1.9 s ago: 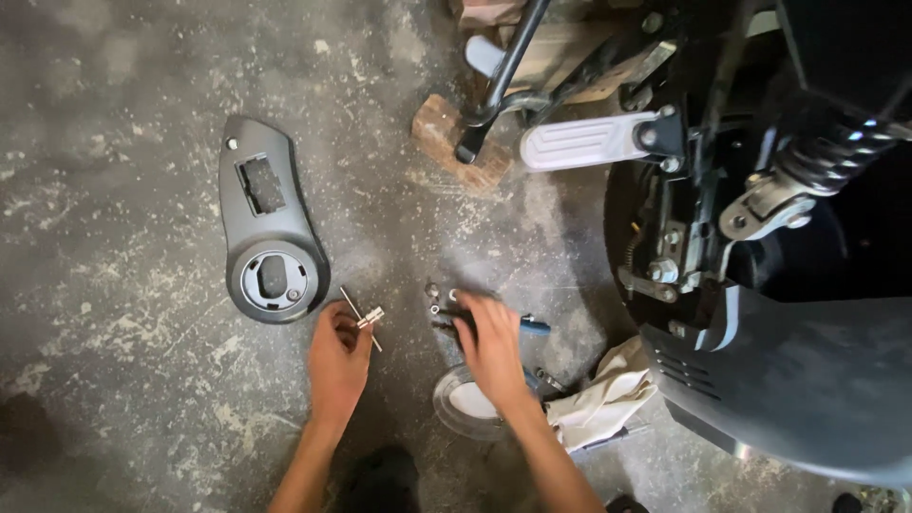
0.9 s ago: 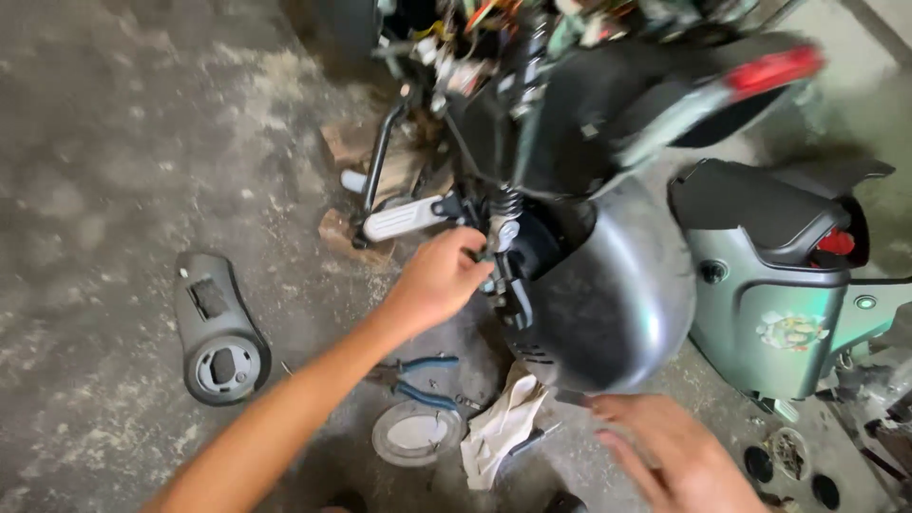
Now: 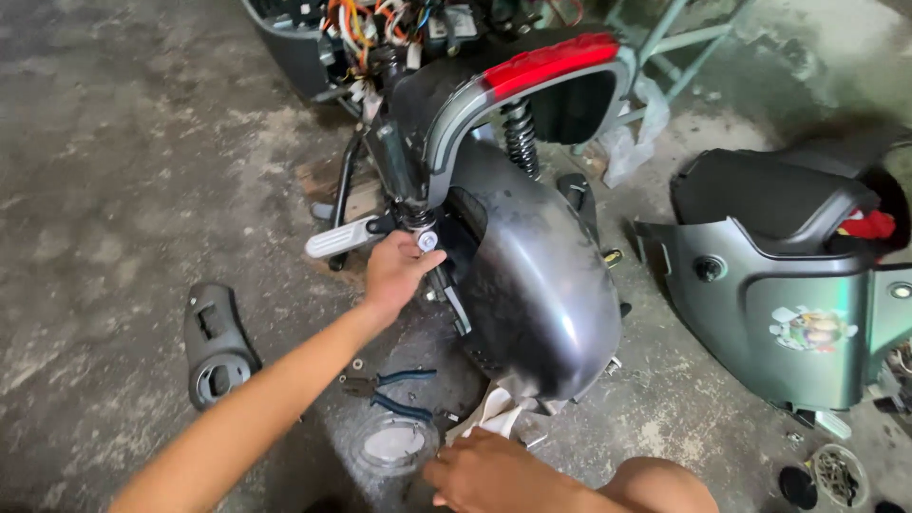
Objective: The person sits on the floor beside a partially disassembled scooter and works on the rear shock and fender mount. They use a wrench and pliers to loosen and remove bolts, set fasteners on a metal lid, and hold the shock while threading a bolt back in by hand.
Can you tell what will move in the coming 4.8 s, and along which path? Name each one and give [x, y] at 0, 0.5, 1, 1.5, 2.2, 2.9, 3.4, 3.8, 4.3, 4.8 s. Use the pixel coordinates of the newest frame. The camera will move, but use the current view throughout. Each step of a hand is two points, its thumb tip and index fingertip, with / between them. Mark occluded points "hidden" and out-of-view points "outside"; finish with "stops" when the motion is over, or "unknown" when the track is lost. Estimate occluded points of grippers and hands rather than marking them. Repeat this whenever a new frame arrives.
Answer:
metal T-handle socket wrench: [291, 397] [291, 397] [291, 397] [291, 397] [291, 397] [301, 379] [304, 395] [304, 388] [300, 382] [292, 383]
black coil shock absorber with silver clevis: [420, 221] [421, 220] [435, 212] [459, 216] [451, 218] [467, 208] [472, 211] [470, 214] [469, 211] [461, 201]
left hand: [442, 257]/[426, 248] [442, 259]/[426, 236] [436, 283]/[440, 263] [457, 285]/[464, 267] [385, 274]/[397, 261] [307, 387]/[282, 377] [310, 398]/[302, 397] [308, 390]/[307, 387] [301, 384]/[291, 379] [325, 370]/[323, 365]

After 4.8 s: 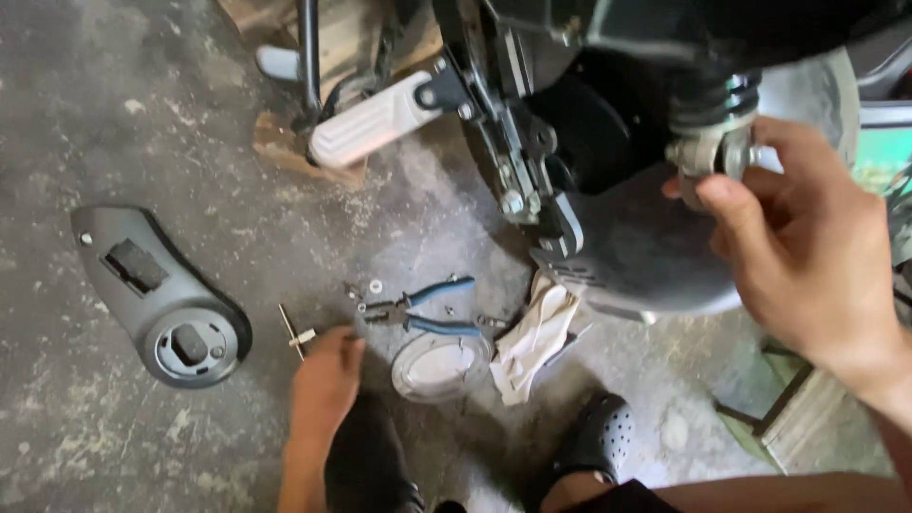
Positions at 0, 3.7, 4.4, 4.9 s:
black coil shock absorber with silver clevis: [712, 117] [791, 63] [747, 189] [696, 176]
ratchet wrench with red and black handle: hidden hidden [613, 257] [567, 267]
left hand: [358, 341]/[348, 332] [515, 405]/[513, 391] [631, 256]/[615, 250] [609, 236]/[587, 209]
right hand: [706, 182]/[731, 131] [742, 229]/[749, 154] [747, 270]/[772, 225] [696, 256]/[713, 202]

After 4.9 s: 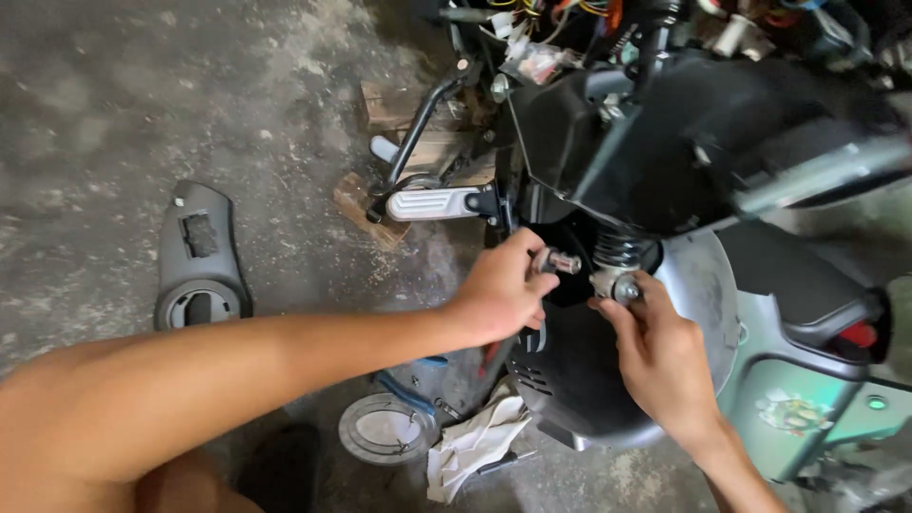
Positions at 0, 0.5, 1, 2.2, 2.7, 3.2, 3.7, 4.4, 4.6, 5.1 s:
black coil shock absorber with silver clevis: [618, 254] [610, 239] [608, 237] [610, 241] [607, 239] [609, 239] [607, 231] [620, 222] [617, 223] [645, 206]
ratchet wrench with red and black handle: [524, 296] [517, 284] [524, 277] [551, 263] [549, 259] [552, 255] [485, 297] [336, 279] [342, 286] [368, 304]
left hand: [558, 280]/[549, 261] [561, 270]/[552, 250] [560, 276]/[563, 250] [549, 270]/[562, 248] [547, 267]/[559, 244] [550, 262]/[559, 250] [489, 309]/[477, 311] [335, 292]/[334, 292] [340, 292]/[336, 292] [481, 412]/[483, 404]
right hand: [609, 306]/[627, 276] [596, 285]/[611, 259] [598, 286]/[610, 251] [572, 281]/[573, 265] [569, 287]/[570, 251] [571, 282]/[582, 254] [574, 281]/[582, 245] [658, 222]/[600, 241] [649, 220]/[598, 244] [659, 223]/[623, 243]

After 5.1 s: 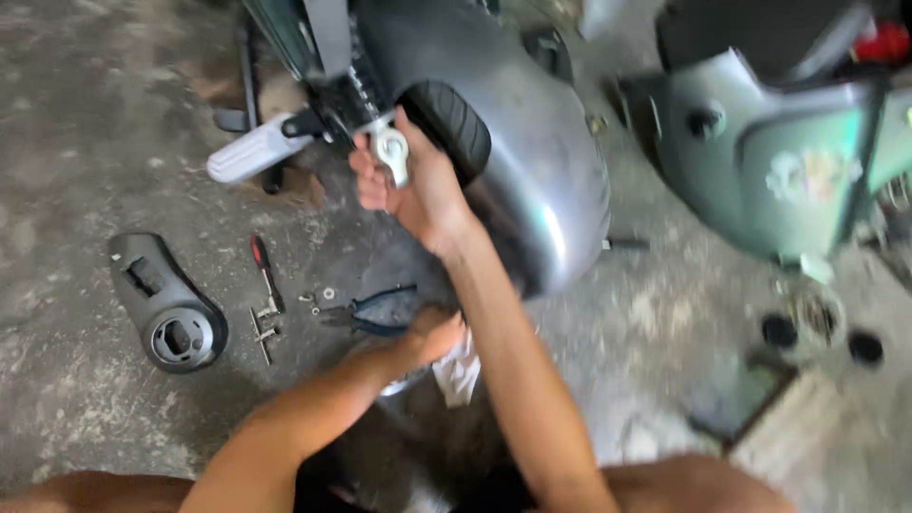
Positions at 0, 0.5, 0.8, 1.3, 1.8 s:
black coil shock absorber with silver clevis: [366, 100] [391, 125] [382, 110] [383, 122] [387, 127]
left hand: [455, 334]/[457, 327] [451, 375]/[457, 342] [452, 384]/[452, 371] [445, 382]/[446, 371] [349, 376]/[340, 376]
right hand: [403, 107]/[364, 148] [409, 150]/[400, 181] [401, 151]/[388, 178] [400, 159]/[392, 183] [407, 159]/[399, 191]

